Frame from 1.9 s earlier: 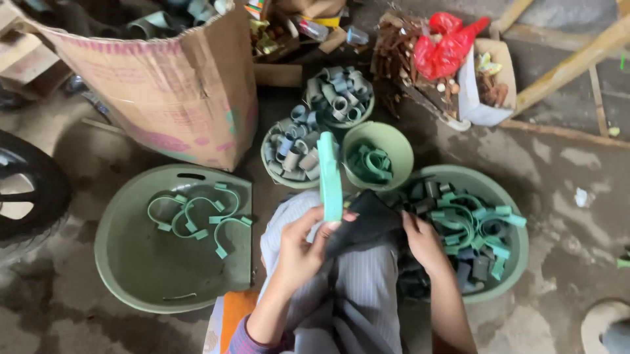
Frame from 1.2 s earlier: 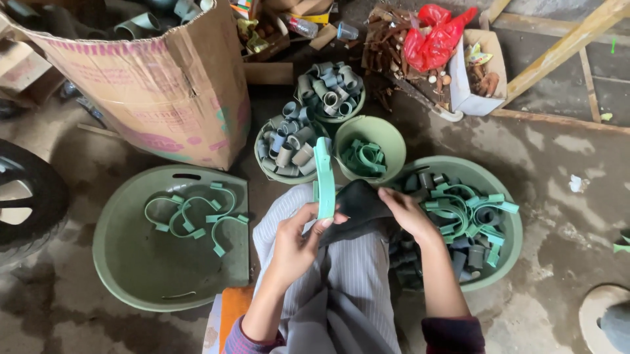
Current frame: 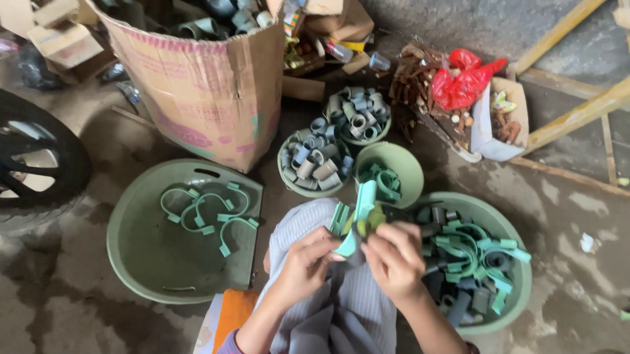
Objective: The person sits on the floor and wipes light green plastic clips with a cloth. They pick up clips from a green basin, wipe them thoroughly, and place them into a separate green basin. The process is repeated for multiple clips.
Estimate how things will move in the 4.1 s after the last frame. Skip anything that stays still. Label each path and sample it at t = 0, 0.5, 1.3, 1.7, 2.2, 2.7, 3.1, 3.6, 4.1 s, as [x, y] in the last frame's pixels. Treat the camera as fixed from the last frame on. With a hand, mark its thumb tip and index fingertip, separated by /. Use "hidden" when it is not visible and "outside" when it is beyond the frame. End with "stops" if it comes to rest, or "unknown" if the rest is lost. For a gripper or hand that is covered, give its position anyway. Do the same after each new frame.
light green plastic clip: [356, 224] [364, 224] [364, 240] [358, 259] [355, 260] [358, 266] [364, 270] [328, 244] [331, 247]
dark gray and green cloth: [374, 226] [386, 231] [388, 233] [361, 234] [357, 235] [359, 233] [362, 235] [361, 225] [366, 224]
left hand: [328, 252]/[348, 249] [332, 252]/[346, 254] [320, 258]/[342, 258] [325, 255]/[346, 260] [324, 255]/[333, 265] [330, 264]/[336, 270] [315, 267]/[340, 276] [325, 266]/[331, 262] [326, 271]/[334, 266]
right hand: [367, 241]/[369, 239] [351, 273]/[355, 258] [406, 248]/[404, 238] [401, 232]/[398, 229] [399, 223]/[392, 226] [396, 231]/[385, 235] [413, 222]/[397, 226] [365, 236]/[365, 223] [356, 238]/[362, 231]

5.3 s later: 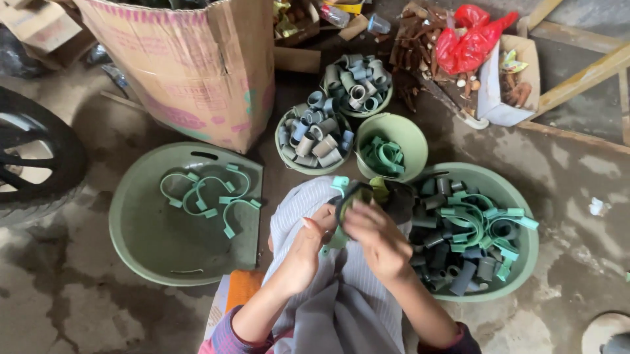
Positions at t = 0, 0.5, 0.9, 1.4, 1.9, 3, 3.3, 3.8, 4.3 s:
light green plastic clip: [335, 221] [347, 216] [340, 213] [349, 230] [356, 207] [341, 219] [337, 215] [344, 213] [342, 204]
dark gray and green cloth: [369, 200] [378, 198] [375, 199] [376, 205] [373, 212] [371, 206] [373, 203] [372, 215] [387, 214]
left hand: [306, 217]/[361, 223] [301, 188]/[360, 191] [308, 180]/[353, 193] [347, 200]/[363, 210] [357, 186]/[371, 201] [318, 206]/[324, 201] [317, 203]/[325, 201] [320, 203]/[325, 198] [317, 203]/[322, 194]
right hand: [362, 233]/[348, 225] [364, 213]/[355, 208] [356, 227]/[346, 217] [390, 212]/[380, 210] [357, 251]/[347, 249] [403, 204]/[393, 209] [385, 215]/[375, 210] [402, 205]/[400, 199] [419, 201]/[420, 196]

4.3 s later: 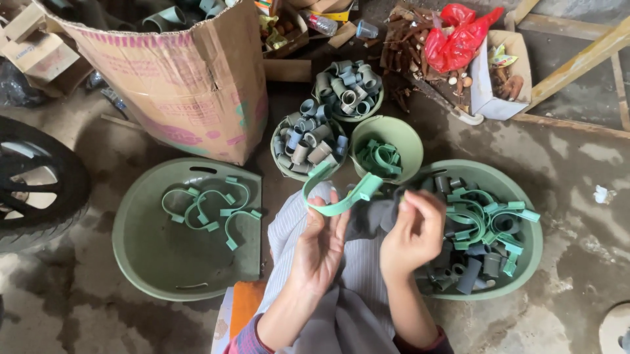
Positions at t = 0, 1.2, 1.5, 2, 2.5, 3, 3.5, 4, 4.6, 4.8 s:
light green plastic clip: [335, 207] [337, 208] [348, 211] [345, 207] [326, 199] [340, 212] [338, 213] [328, 202] [315, 179] [311, 182]
dark gray and green cloth: [376, 213] [371, 214] [377, 212] [383, 200] [356, 184] [362, 194] [367, 210] [377, 204] [368, 213] [367, 216]
left hand: [311, 208]/[315, 199] [313, 212]/[314, 204] [329, 216]/[328, 209] [312, 208]/[323, 195] [318, 200]/[327, 185] [324, 211]/[333, 205] [310, 215]/[317, 209] [321, 200]/[337, 191] [330, 183]/[339, 188] [321, 183]/[330, 192]
right hand: [405, 198]/[406, 194] [398, 201]/[391, 195] [400, 204]/[409, 199] [355, 231]/[351, 226] [350, 203]/[337, 195] [363, 206]/[371, 192] [369, 205]/[381, 212] [370, 233]/[365, 222] [324, 247]/[318, 246] [316, 252]/[310, 250]

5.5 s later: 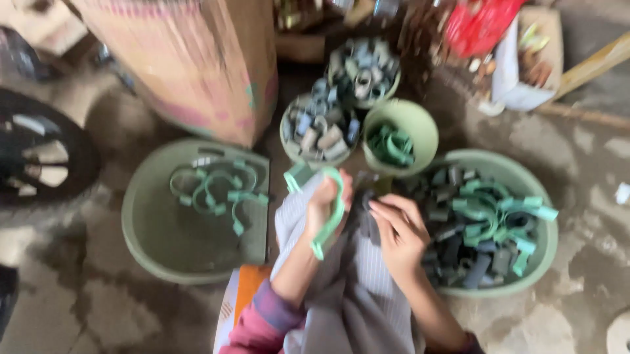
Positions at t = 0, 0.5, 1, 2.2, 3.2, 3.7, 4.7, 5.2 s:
light green plastic clip: [335, 206] [338, 208] [359, 213] [354, 171] [332, 159] [396, 128] hidden hidden
dark gray and green cloth: [370, 202] [390, 197] [392, 200] [386, 192] [367, 198] [376, 201] stops
left hand: [330, 179]/[341, 181] [346, 195]/[356, 176] [339, 178]/[360, 191] [348, 179]/[361, 164] [316, 162]/[334, 150] [389, 127]/[389, 122] [318, 157]/[318, 151] [241, 220]/[235, 224]
right hand: [376, 209]/[371, 204] [348, 229]/[333, 224] [354, 224]/[337, 220] [365, 191]/[349, 179] [371, 233]/[356, 216] [437, 140]/[437, 128] [342, 140]/[338, 134] [266, 196]/[265, 195]

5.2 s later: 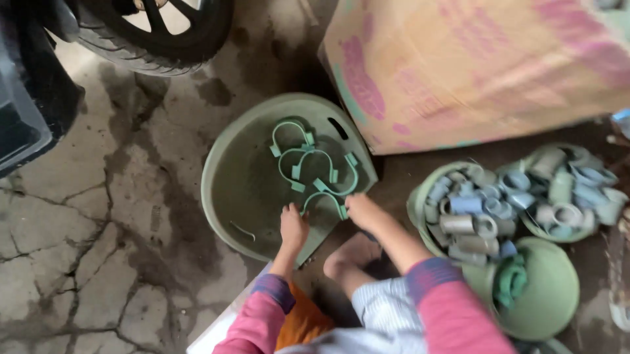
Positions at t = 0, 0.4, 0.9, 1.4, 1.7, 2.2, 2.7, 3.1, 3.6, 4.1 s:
light green plastic clip: [322, 197] [321, 195] [514, 242] outside outside outside outside outside outside outside
left hand: [306, 212]/[298, 209] [305, 213]/[300, 208] [461, 258]/[460, 241] outside outside outside outside outside outside outside
right hand: [347, 211]/[347, 208] [336, 213]/[343, 201] [564, 267]/[573, 244] outside outside outside outside outside outside outside

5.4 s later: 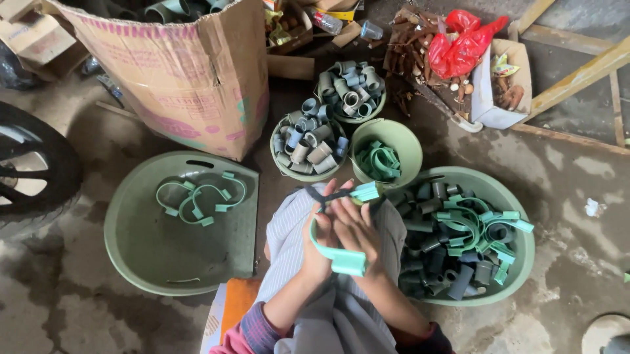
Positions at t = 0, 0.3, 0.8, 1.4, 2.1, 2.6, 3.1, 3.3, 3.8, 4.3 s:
dark gray and green cloth: [337, 197] [362, 207] [354, 218] [356, 205] [338, 213] [337, 207] [344, 208] [348, 217] [373, 213] [361, 204]
light green plastic clip: [321, 244] [304, 229] [338, 201] [326, 176] [360, 211] [350, 205] [364, 225] [378, 230] [336, 191] [305, 189]
left hand: [319, 214]/[333, 179] [302, 204]/[307, 172] [326, 176]/[311, 136] [334, 194]/[355, 186] [314, 228]/[369, 238] [330, 227]/[359, 234] [355, 228]/[353, 255] [361, 243]/[349, 271] [304, 207]/[358, 203] [328, 188]/[355, 191]
right hand: [327, 235]/[329, 217] [406, 190]/[402, 183] [353, 222]/[360, 199] [349, 224]/[355, 221] [379, 206]/[372, 185] [355, 227]/[344, 220] [377, 221]/[366, 214] [375, 203]/[381, 193] [399, 213]/[405, 198] [347, 232]/[338, 227]

